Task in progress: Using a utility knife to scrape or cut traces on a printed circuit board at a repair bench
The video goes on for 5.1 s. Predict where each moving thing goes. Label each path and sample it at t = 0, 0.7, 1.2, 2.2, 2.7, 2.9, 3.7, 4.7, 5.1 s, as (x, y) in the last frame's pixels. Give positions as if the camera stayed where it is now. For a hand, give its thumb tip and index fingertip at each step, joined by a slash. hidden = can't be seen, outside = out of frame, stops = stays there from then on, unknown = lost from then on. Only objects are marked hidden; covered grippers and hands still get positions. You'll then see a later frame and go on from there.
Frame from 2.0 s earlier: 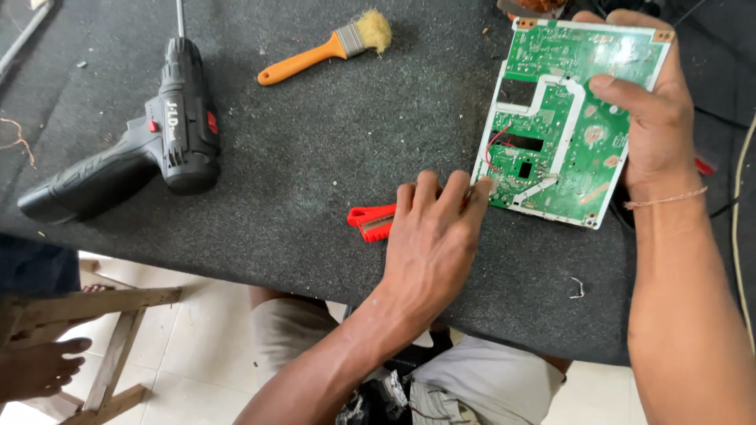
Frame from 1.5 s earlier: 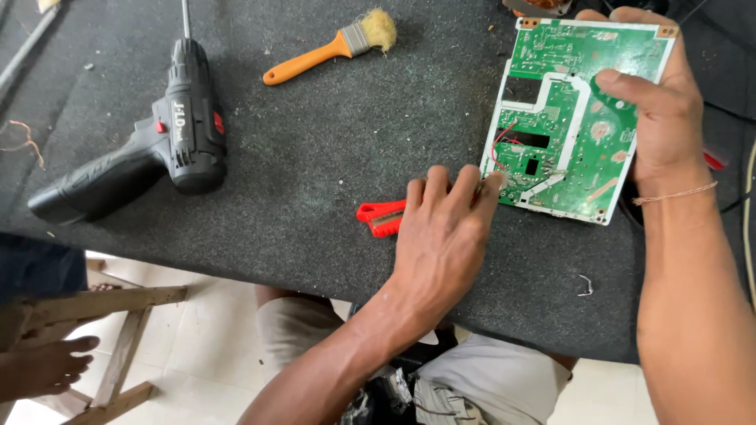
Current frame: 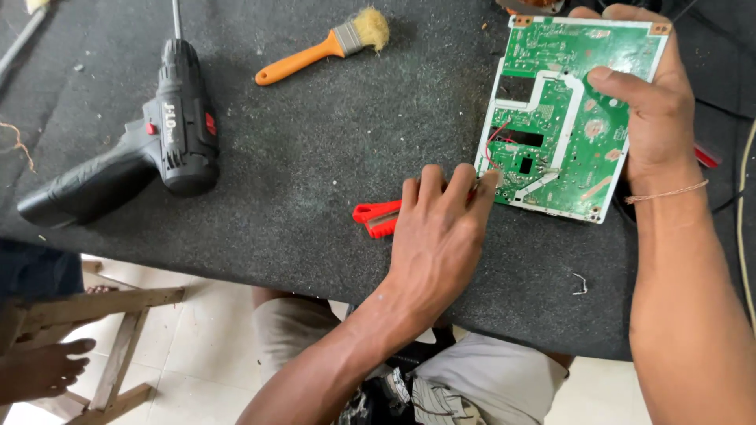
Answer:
left hand: (477, 207)/(491, 175) (467, 209)/(490, 176) (463, 211)/(483, 182) (470, 213)/(484, 186) (470, 214)/(484, 184) (467, 213)/(484, 185) (473, 211)/(484, 182) (466, 213)/(484, 184) (462, 212)/(485, 181)
right hand: (596, 79)/(613, 22) (600, 79)/(620, 20) (601, 72)/(632, 4) (600, 74)/(638, 8) (595, 76)/(639, 12) (594, 75)/(636, 9) (590, 81)/(623, 27) (591, 78)/(622, 22) (593, 78)/(628, 25)

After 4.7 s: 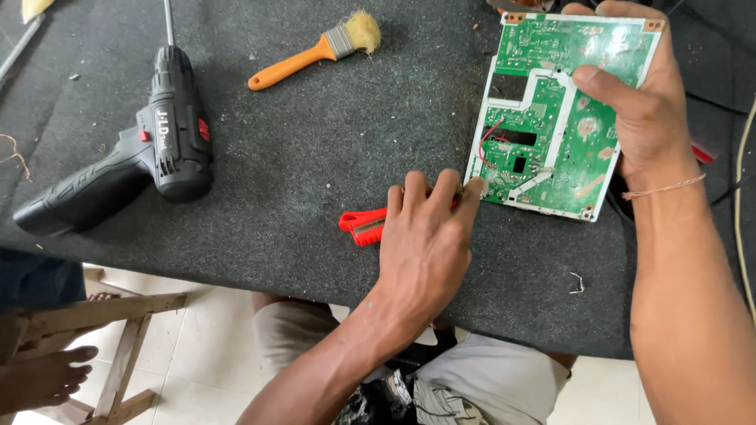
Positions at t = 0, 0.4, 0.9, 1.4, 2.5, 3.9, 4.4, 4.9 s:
red utility knife: (411, 211) (410, 211) (412, 202) (407, 191) (411, 191) (404, 202) stops
left hand: (459, 213)/(477, 183) (455, 212)/(478, 181) (456, 205)/(478, 180) (443, 205)/(476, 180) (447, 204)/(480, 175) (450, 208)/(471, 180) (454, 206)/(469, 181) (464, 203)/(473, 175)

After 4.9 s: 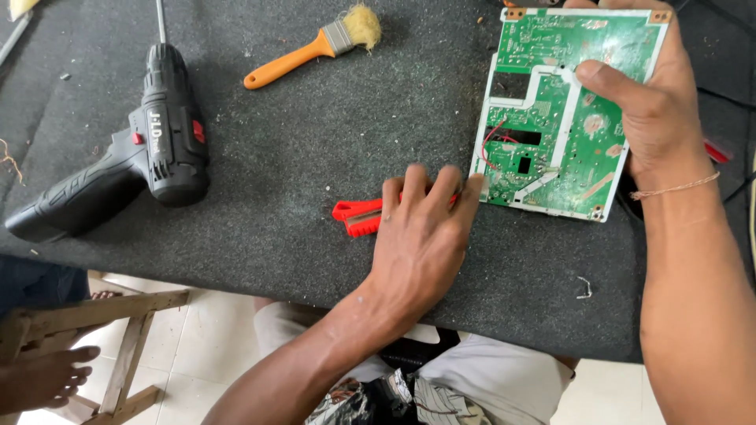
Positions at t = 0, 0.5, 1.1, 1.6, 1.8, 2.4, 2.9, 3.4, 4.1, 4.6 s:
green printed circuit board: (566, 113) (566, 114) (568, 114) (572, 115) (580, 113) (583, 112) (582, 113) (583, 109) (586, 104) (588, 101)
red utility knife: (408, 204) (411, 205) (412, 204) (418, 198) (415, 205) (416, 211) (419, 211) (421, 204) (422, 199) (409, 214)
left hand: (466, 206)/(475, 178) (465, 209)/(477, 179) (459, 207)/(477, 181) (465, 199)/(483, 177) (471, 204)/(477, 178) (468, 210)/(483, 179) (472, 210)/(480, 184) (477, 199)/(483, 176) (483, 195)/(482, 177) (446, 215)/(481, 187)
right hand: (583, 69)/(615, 10) (583, 67)/(618, 6) (585, 69)/(622, 8) (592, 73)/(628, 15) (602, 72)/(640, 9) (602, 68)/(650, 11) (599, 71)/(641, 10) (607, 63)/(651, 15) (608, 67)/(654, 7) (624, 59)/outside

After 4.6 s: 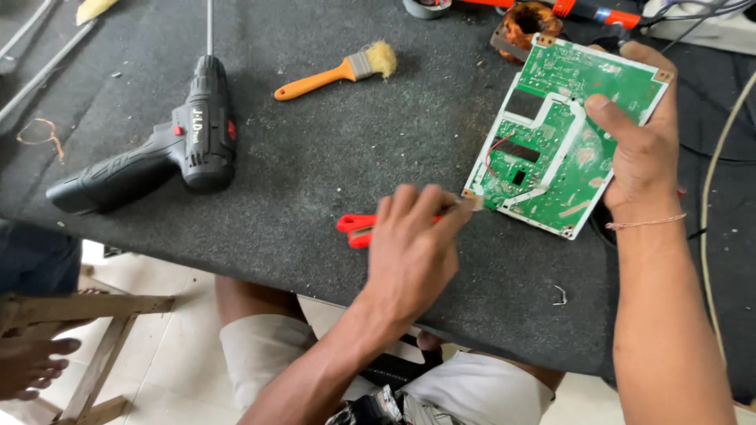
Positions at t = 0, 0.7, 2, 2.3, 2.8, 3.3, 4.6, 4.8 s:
green printed circuit board: (565, 136) (583, 118) (573, 126) (571, 127) (574, 127) (580, 114) (590, 115) (589, 116)
red utility knife: (409, 220) (326, 209) (423, 155) (423, 155) (423, 155) (415, 150) (442, 158) (441, 161)
left hand: (442, 221)/(473, 198) (382, 197)/(357, 166) (499, 171)/(481, 108) (491, 158)/(483, 130) (511, 150)/(478, 109) (473, 154)/(462, 110) (477, 161)/(497, 140) (469, 164)/(490, 143)
right hand: (592, 104)/(631, 55) (586, 142)/(610, 48) (572, 115)/(575, 102) (570, 120)/(576, 103) (573, 116)/(583, 99) (588, 107)/(599, 93) (597, 103)/(614, 93) (598, 101)/(612, 93)

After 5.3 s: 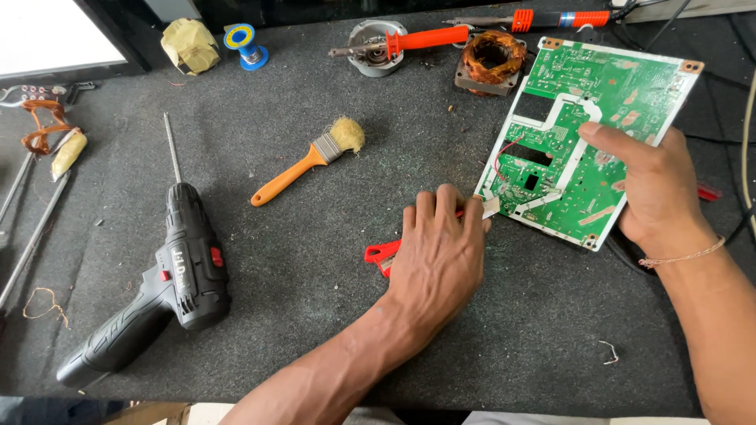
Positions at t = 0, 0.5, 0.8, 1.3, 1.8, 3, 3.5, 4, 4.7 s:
left hand: (485, 221)/(471, 213) (486, 220)/(477, 216) (476, 230)/(483, 215) (476, 230)/(480, 218) (479, 230)/(483, 223) (480, 227)/(484, 217) stops
right hand: (587, 129)/(598, 111) (587, 130)/(607, 118) (584, 127)/(596, 111) (581, 127)/(593, 118) (582, 126)/(594, 112) (581, 125)/(594, 117) (574, 137)/(587, 105) stops

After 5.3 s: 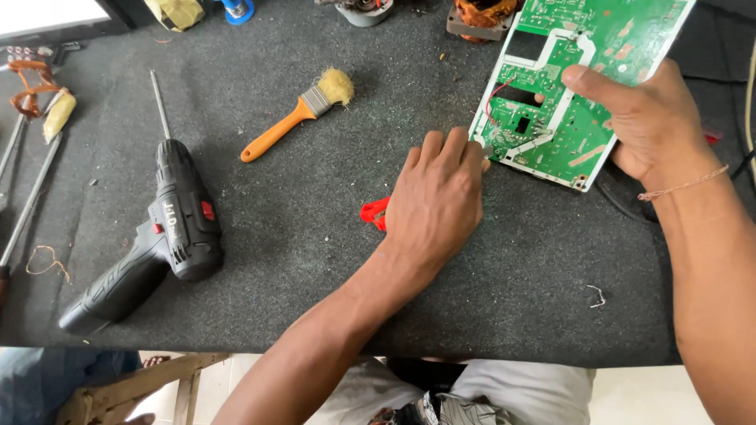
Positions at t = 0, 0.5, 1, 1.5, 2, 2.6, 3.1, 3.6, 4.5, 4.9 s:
left hand: (487, 165)/(472, 169) (483, 165)/(473, 167) (472, 170)/(469, 169) (484, 167)/(469, 172) (477, 167)/(469, 169) (481, 165)/(471, 170) (481, 169)/(472, 171) (472, 177)/(474, 170) (476, 168)/(472, 167) (474, 170)/(473, 167)

